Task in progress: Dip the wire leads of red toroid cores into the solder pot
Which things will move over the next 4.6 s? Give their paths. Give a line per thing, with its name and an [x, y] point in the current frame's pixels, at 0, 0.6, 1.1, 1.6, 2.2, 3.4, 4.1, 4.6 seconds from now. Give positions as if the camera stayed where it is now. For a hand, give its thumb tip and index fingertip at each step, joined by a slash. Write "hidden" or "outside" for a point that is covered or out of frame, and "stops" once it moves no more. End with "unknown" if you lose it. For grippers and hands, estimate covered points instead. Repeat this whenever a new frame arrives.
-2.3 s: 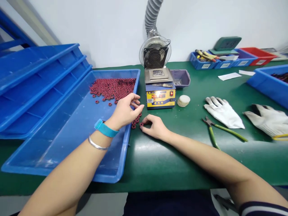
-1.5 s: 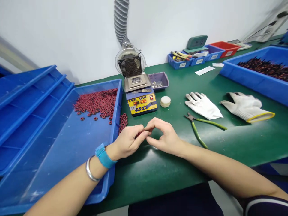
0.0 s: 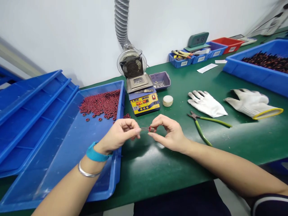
red toroid core: [151, 129] [152, 128] [153, 127] [147, 80] [134, 73] [131, 69] [135, 76] [130, 73]
left hand: [144, 132]/[136, 137] [150, 130]/[143, 133] [149, 128]/[144, 132] [149, 131]/[145, 132] [151, 139]/[147, 138] [151, 140]/[147, 139] [152, 142]/[147, 141] [147, 127]/[144, 125]
right hand: [150, 133]/[152, 130] [150, 133]/[153, 130] [148, 133]/[152, 129] [141, 83]/[147, 80] [134, 73]/[135, 68] [130, 70]/[134, 70] [134, 76]/[136, 73] [128, 74]/[131, 75]

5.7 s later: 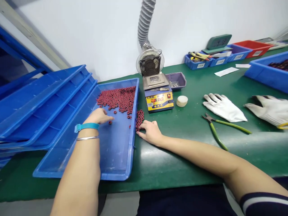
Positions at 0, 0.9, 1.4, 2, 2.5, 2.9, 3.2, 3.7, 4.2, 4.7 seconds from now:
red toroid core: hidden [166, 123] [166, 121] [155, 68] [149, 74] [149, 74] [147, 71] [144, 104] hidden hidden
right hand: [138, 132]/[139, 131] [167, 122]/[166, 122] [168, 119]/[165, 118] [157, 70]/[157, 70] [151, 73]/[151, 69] [151, 75]/[150, 70] [150, 71]/[150, 70] [143, 99]/[146, 97] [146, 130]/[145, 125] [145, 127]/[147, 125]

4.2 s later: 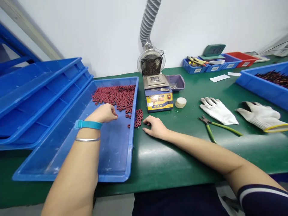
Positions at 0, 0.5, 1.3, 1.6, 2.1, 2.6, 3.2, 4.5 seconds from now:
red toroid core: hidden [146, 123] [167, 126] [170, 124] [170, 124] [170, 127] [171, 125] [155, 67]
left hand: [117, 118]/[116, 117] [133, 115]/[132, 109] [161, 114]/[156, 123] [171, 122]/[163, 133] [164, 118]/[157, 120] [165, 117]/[158, 128] [173, 130]/[165, 126] [164, 133]/[161, 132]
right hand: [144, 129]/[143, 124] [144, 126]/[146, 124] [166, 131]/[166, 126] [170, 128]/[171, 124] [170, 129]/[170, 124] [171, 132]/[169, 128] [171, 129]/[171, 124] [156, 67]/[157, 65]

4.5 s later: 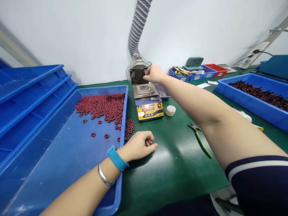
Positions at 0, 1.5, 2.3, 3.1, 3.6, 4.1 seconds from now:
red toroid core: [144, 78] [141, 92] [139, 124] [158, 149] [159, 148] [158, 151]
green-handled cutting pliers: [200, 134] [200, 134] [200, 134] [200, 134] [206, 142] [199, 140]
left hand: [156, 145]/[153, 144] [153, 128]/[148, 126] [145, 124]/[141, 122] [162, 147]/[162, 144] [162, 146]/[161, 144] [163, 151]/[163, 146]
right hand: [146, 77]/[146, 76] [137, 93]/[143, 92] [153, 136]/[152, 130] [206, 157]/[210, 136] [210, 160]/[209, 139] [203, 147]/[196, 139]

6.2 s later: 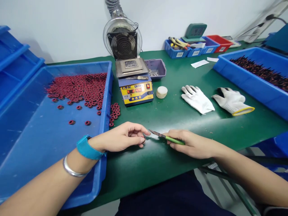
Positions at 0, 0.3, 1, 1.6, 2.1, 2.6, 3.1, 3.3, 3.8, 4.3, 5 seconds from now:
red toroid core: [144, 141] [144, 141] [129, 119] [98, 124] [78, 127] stops
red toroid core: hidden hidden hidden hidden [109, 127] [128, 121] [131, 125] [134, 125] [140, 88] [124, 49] [122, 52]
green-handled cutting pliers: [169, 138] [169, 139] [175, 126] [180, 125] stops
left hand: [147, 140]/[151, 138] [147, 139]/[151, 138] [129, 122]/[131, 119] [73, 131]/[67, 128] [78, 111]/[73, 111] [121, 97]/[123, 108] [139, 121]/[127, 127] [136, 120]/[129, 129] [122, 105]/[124, 110] [139, 118]/[137, 116] [141, 122]/[139, 119]
right hand: [171, 145]/[165, 146] [171, 146]/[164, 147] [175, 129]/[176, 120] [117, 133]/[118, 125] [111, 128]/[114, 125] [127, 124]/[132, 117] [137, 121]/[136, 118] [139, 122]/[138, 118] [139, 92]/[139, 88] [129, 52]/[128, 49] [126, 54]/[127, 50]

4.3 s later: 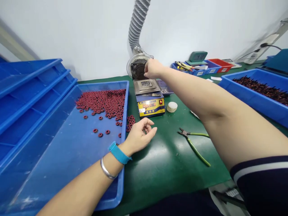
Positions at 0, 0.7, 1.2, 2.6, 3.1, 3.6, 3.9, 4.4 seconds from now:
red toroid core: [145, 75] [143, 76] [145, 79] hidden [115, 139] [115, 139] [115, 139] hidden
red toroid core: hidden hidden hidden hidden [135, 129] [150, 129] [153, 130] [158, 132]
left hand: [157, 129]/[154, 127] [158, 133]/[156, 130] [157, 129]/[155, 127] [113, 137]/[112, 137] [115, 132]/[113, 125] [154, 135]/[148, 129] [159, 130]/[146, 137] [147, 117]/[141, 128]
right hand: [146, 75]/[146, 73] [144, 77]/[145, 74] [143, 78]/[148, 79] [137, 137]/[136, 132] [132, 131]/[133, 129] [149, 134]/[151, 128] [154, 141]/[154, 133] [159, 137]/[158, 130]

